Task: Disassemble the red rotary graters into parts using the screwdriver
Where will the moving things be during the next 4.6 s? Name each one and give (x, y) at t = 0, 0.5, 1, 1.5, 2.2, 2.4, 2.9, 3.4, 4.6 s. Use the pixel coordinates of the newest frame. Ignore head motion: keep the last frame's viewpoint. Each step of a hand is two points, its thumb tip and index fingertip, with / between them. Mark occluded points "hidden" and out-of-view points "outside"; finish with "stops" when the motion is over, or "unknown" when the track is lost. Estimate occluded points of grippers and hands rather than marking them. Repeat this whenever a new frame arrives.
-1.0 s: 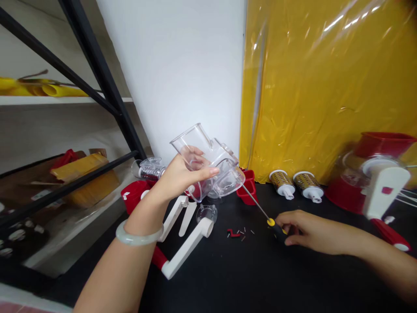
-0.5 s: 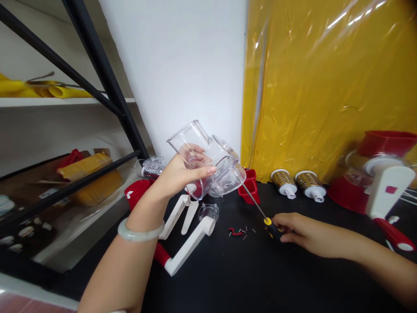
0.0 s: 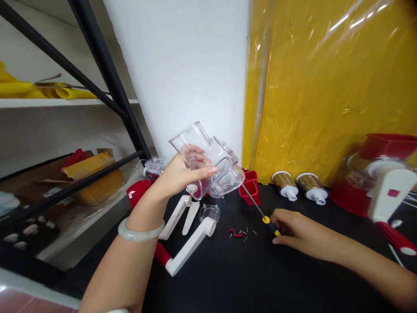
right hand: (271, 239)/(275, 232) (273, 243)/(275, 237) (274, 250)/(273, 236) (274, 257)/(268, 232) (275, 256)/(266, 237) (272, 248)/(261, 225) (274, 245)/(259, 220) (273, 242)/(260, 226) (274, 248)/(260, 227)

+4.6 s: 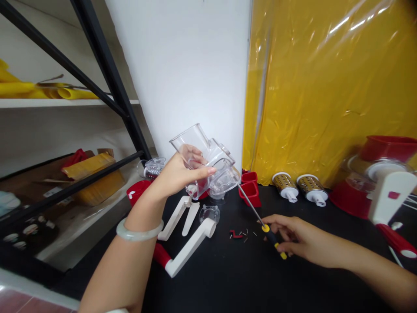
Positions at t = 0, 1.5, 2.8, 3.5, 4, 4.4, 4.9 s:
clear plastic grater housing: (207, 163) (207, 163) (226, 192) (245, 190) (248, 199) stops
black and yellow screwdriver: (264, 226) (265, 224) hidden (309, 222) stops
left hand: (216, 172)/(200, 155) (216, 172)/(201, 155) (230, 199)/(219, 184) (251, 207)/(237, 180) (254, 218)/(241, 189) stops
right hand: (274, 250)/(260, 228) (278, 255)/(260, 219) unknown

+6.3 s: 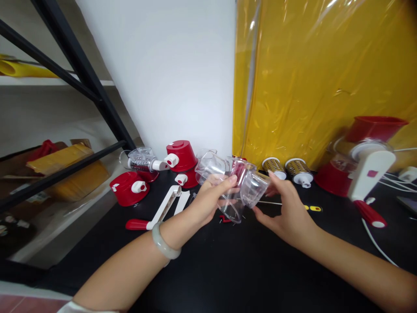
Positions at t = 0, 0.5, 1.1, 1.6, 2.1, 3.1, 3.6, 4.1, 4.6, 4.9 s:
clear plastic grater housing: (235, 182) (243, 190) (244, 188) (242, 186) (239, 184) (233, 182) (198, 179) (192, 178) stops
black and yellow screwdriver: (280, 204) (280, 204) (280, 204) (280, 204) (280, 204) (280, 204) (282, 203) (279, 190) stops
left hand: (238, 177)/(230, 181) (257, 208)/(234, 175) (258, 211)/(240, 184) (255, 205)/(239, 186) (252, 203)/(231, 178) (245, 201)/(228, 174) (209, 181)/(197, 174) (198, 175)/(194, 177) stops
right hand: (255, 205)/(268, 173) (278, 182)/(249, 180) (267, 187)/(246, 187) (265, 190)/(246, 190) (266, 194)/(248, 186) (261, 195)/(251, 185) (293, 211)/(288, 205) (291, 201)/(286, 197) (287, 205)/(283, 198) (292, 202)/(291, 195)

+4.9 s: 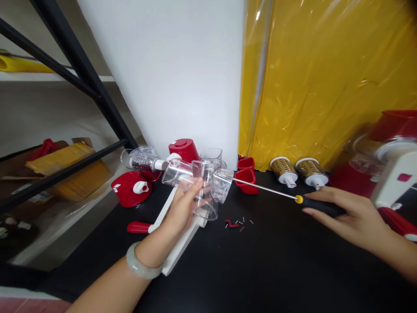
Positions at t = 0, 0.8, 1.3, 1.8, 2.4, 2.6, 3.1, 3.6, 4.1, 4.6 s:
clear plastic grater housing: (199, 183) (194, 180) (194, 179) (191, 178) (193, 178) (193, 179) (191, 177) (193, 179) stops
black and yellow screwdriver: (296, 198) (286, 185) (288, 187) (285, 185) (293, 191) (289, 203) (285, 189) (291, 186) (293, 186) (295, 186)
left hand: (204, 179)/(200, 180) (197, 176)/(195, 178) (199, 177)/(197, 179) (196, 178)/(189, 176) (198, 180)/(190, 176) (198, 181)/(191, 177) (195, 178)/(191, 178) (197, 181)/(192, 178) stops
right hand: (308, 208)/(307, 201) (322, 188)/(309, 181) (329, 187)/(313, 179) (323, 193)/(311, 178) (334, 184)/(313, 179) (313, 185)/(290, 198) (346, 176)/(303, 179) (338, 181)/(309, 181) (334, 189)/(316, 176) (337, 189)/(318, 175)

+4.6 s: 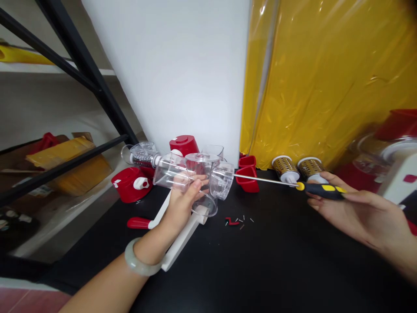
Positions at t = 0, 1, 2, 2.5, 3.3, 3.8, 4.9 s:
clear plastic grater housing: (196, 177) (196, 177) (198, 178) (198, 177) (199, 179) (199, 179) (203, 182)
black and yellow screwdriver: (297, 185) (300, 187) (300, 188) (300, 190) (305, 186) stops
left hand: (199, 178)/(195, 176) (198, 180)/(193, 175) (201, 183)/(194, 176) (201, 185)/(195, 177) (201, 185)/(195, 177) (200, 186)/(195, 176) (210, 188)/(198, 178)
right hand: (341, 189)/(321, 175) (337, 192)/(323, 174) (335, 173)/(317, 183) (345, 172)/(315, 180) (338, 188)/(335, 172) (339, 189)/(334, 173) (332, 188)/(334, 184)

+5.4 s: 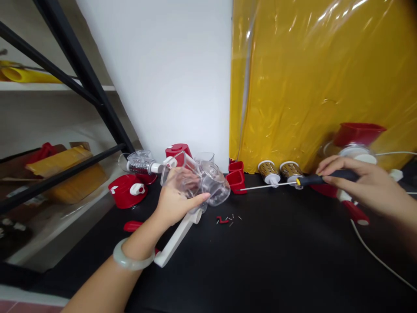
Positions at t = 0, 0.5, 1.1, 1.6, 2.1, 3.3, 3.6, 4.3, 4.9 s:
clear plastic grater housing: (198, 180) (213, 189) (193, 181) (194, 182) (196, 184) (196, 184) (197, 184) stops
black and yellow screwdriver: (296, 183) (304, 203) (290, 191) (290, 197) (292, 198) (282, 198) (279, 201) (283, 200) (288, 200)
left hand: (206, 192)/(188, 176) (217, 199)/(206, 181) (195, 176)/(195, 182) (196, 178)/(195, 182) (197, 180)/(196, 183) (199, 181)/(196, 184) (201, 183)/(198, 184) (202, 185)/(199, 185) (204, 186)/(201, 186)
right hand: (319, 179)/(323, 179) (332, 208)/(333, 207) (310, 194)/(309, 190) (309, 203)/(308, 197) (312, 204)/(310, 199) (306, 211)/(304, 196) (311, 193)/(295, 202) (316, 192)/(301, 201) (311, 193)/(304, 196)

